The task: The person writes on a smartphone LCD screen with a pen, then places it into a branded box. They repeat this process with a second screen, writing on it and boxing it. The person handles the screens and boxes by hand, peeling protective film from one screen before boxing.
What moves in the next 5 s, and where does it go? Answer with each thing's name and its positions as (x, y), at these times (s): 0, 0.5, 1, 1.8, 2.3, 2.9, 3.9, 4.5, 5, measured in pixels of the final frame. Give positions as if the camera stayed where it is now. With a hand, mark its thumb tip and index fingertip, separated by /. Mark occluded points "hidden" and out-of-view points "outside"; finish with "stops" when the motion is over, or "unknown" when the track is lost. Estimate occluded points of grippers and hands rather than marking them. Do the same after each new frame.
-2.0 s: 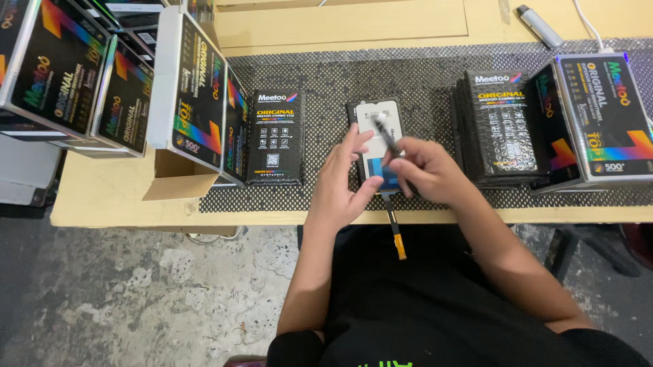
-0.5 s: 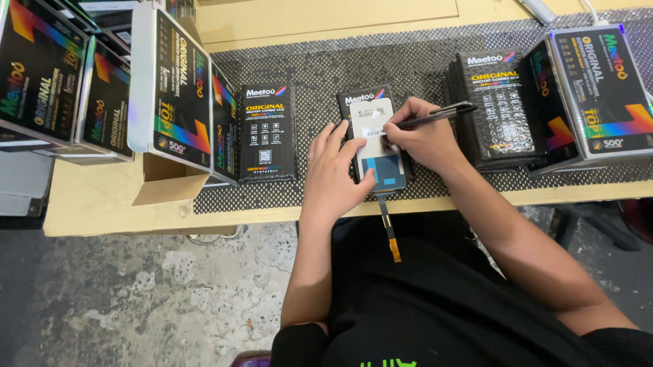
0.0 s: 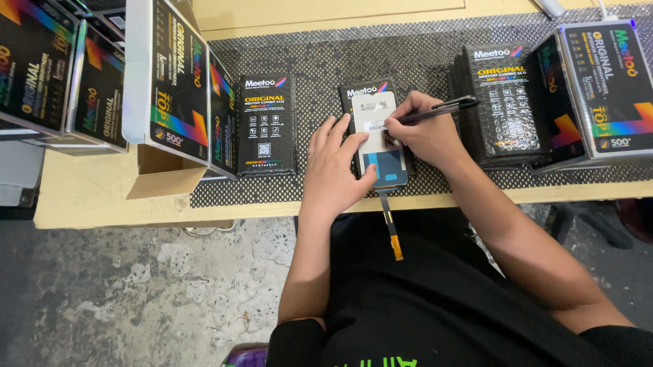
black pen: (431, 113) (432, 115) (433, 113) (435, 114) (435, 113) (435, 115) (449, 103) (468, 110) (457, 103)
right hand: (385, 124)/(395, 124) (385, 125)/(397, 123) (387, 124)/(398, 125) (388, 124)/(400, 125) (388, 125)/(398, 124) (390, 125)/(401, 125) (401, 118)/(408, 123) (449, 119)/(484, 49) (445, 121)/(443, 64)

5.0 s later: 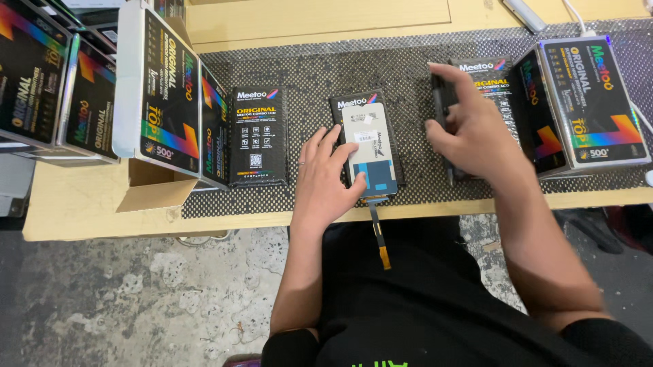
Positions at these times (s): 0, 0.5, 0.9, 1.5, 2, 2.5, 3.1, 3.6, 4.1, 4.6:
black pen: (442, 114) (436, 123) (431, 129) stops
left hand: (361, 179)/(357, 154) (364, 182)/(356, 155) (364, 181)/(357, 154) (352, 168)/(348, 155) (350, 168)/(350, 156) (361, 175)/(349, 151) (365, 179)/(349, 155) (358, 181)/(340, 143) (361, 179)/(340, 131) (370, 196)/(330, 150)
right hand: (432, 131)/(429, 76) (418, 117)/(416, 65) (383, 181)/(388, 135) (400, 208)/(380, 167) (382, 203)/(378, 168) (387, 194)/(385, 168) (385, 196)/(383, 165) (384, 200)/(382, 163) (388, 199)/(384, 156) (406, 213)/(404, 167)

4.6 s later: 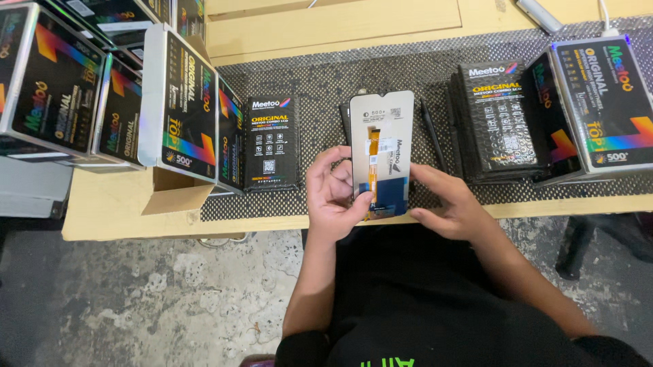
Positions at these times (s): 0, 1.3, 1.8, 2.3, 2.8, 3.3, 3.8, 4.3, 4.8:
phone LCD screen with orange flex cable: (382, 155) (396, 157) (383, 171) (385, 172) (383, 173) (384, 168) stops
left hand: (377, 200)/(338, 155) (398, 202)/(353, 141) (360, 175)/(366, 168) (359, 178)/(364, 161) (358, 175)/(364, 169) (361, 180)/(354, 168) (362, 180)/(361, 178) (360, 179)/(361, 172) (361, 180)/(362, 171)
right hand: (415, 217)/(412, 170) (407, 218)/(407, 174) (400, 224)/(395, 188) (401, 223)/(395, 185) (401, 225)/(394, 187) (403, 222)/(398, 182) stops

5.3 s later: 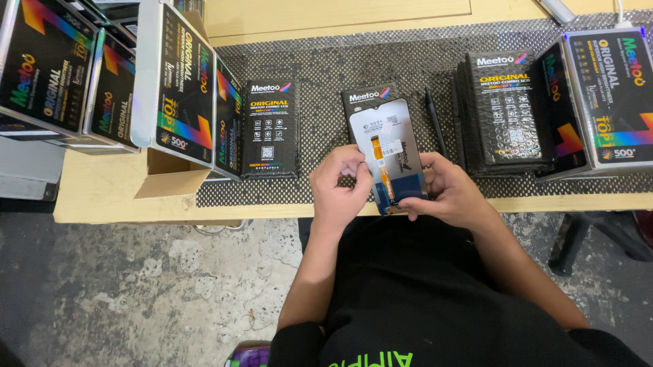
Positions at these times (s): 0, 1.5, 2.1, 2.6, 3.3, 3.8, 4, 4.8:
phone LCD screen with orange flex cable: (389, 157) (437, 119) (428, 126) (493, 150) (478, 155) (519, 144) (574, 120) (554, 121)
black Meetoo bubble sleeve: (371, 122) (371, 122) (371, 122) (383, 131) (375, 141) (377, 142) (384, 143) (415, 184)
left hand: (364, 168)/(366, 163) (402, 178)/(411, 171) (379, 175)/(375, 160) (406, 188)/(393, 137) (383, 186)/(377, 156) (391, 174)/(361, 113) (394, 186)/(368, 113) (409, 223)/(421, 139)
right hand: (404, 213)/(401, 170) (421, 206)/(441, 130) (428, 190)/(414, 156) (481, 177)/(479, 152) (473, 184)/(472, 165) (506, 173)/(506, 152) (554, 162)/(553, 135) (546, 159)/(537, 142)

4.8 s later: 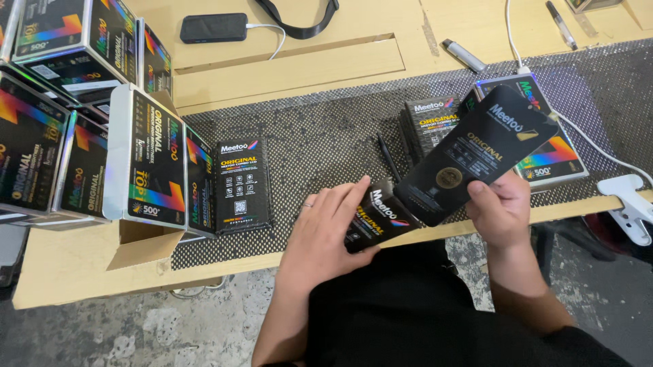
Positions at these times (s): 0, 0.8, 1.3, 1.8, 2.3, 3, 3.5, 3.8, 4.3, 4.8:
phone LCD screen with orange flex cable: (475, 155) (408, 183) hidden hidden hidden hidden hidden hidden hidden hidden
black Meetoo bubble sleeve: (369, 222) (383, 214) (375, 209) (443, 153) (451, 142) (453, 153) stops
black Meetoo bubble sleeve: (241, 183) (241, 183) (241, 183) (241, 183) (241, 183) (241, 183) (241, 183) (241, 183) (305, 176) (275, 185)
left hand: (373, 258)/(368, 182) (397, 248)/(364, 178) (409, 243)/(340, 166) (419, 215)/(403, 171) (441, 193)/(424, 159) (453, 201)/(446, 169) (442, 200)/(440, 171) (372, 195)/(365, 169) (325, 206)/(312, 198) (295, 215)/(252, 193)
right hand: (477, 186)/(466, 173) (428, 217)/(413, 189) (390, 285)/(383, 242) (453, 216)/(457, 176) (465, 218)/(470, 180) (426, 238)/(419, 240) (425, 239)/(419, 242) (419, 242)/(412, 247) (402, 265)/(398, 270) (375, 254)/(367, 252)

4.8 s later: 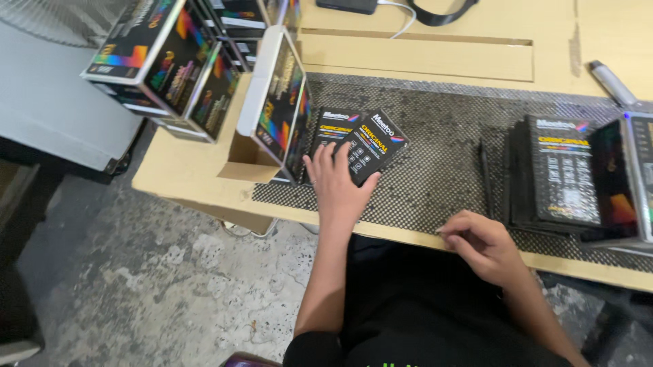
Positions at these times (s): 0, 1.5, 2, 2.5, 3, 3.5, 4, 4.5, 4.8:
black Meetoo bubble sleeve: (365, 151) (445, 207) (439, 180) (420, 150) (442, 162) (443, 185) stops
phone LCD screen with orange flex cable: hidden hidden (556, 211) (608, 193) (571, 198) (514, 186) (446, 88) (456, 97) (457, 98)
left hand: (378, 183)/(348, 150) (425, 219)/(437, 191) (431, 212)/(415, 163) (391, 207)/(415, 174) (432, 217)/(434, 197) (473, 234)/(473, 237) (434, 148)/(445, 135) (443, 144)/(457, 135) (448, 144)/(462, 137)
right hand: (449, 244)/(441, 240) (472, 229)/(458, 222) (597, 247)/(587, 250) outside/(643, 232) outside/(621, 225) (556, 145)/(539, 161) (477, 160)/(499, 148) (434, 179)/(434, 176) (436, 180)/(435, 175)

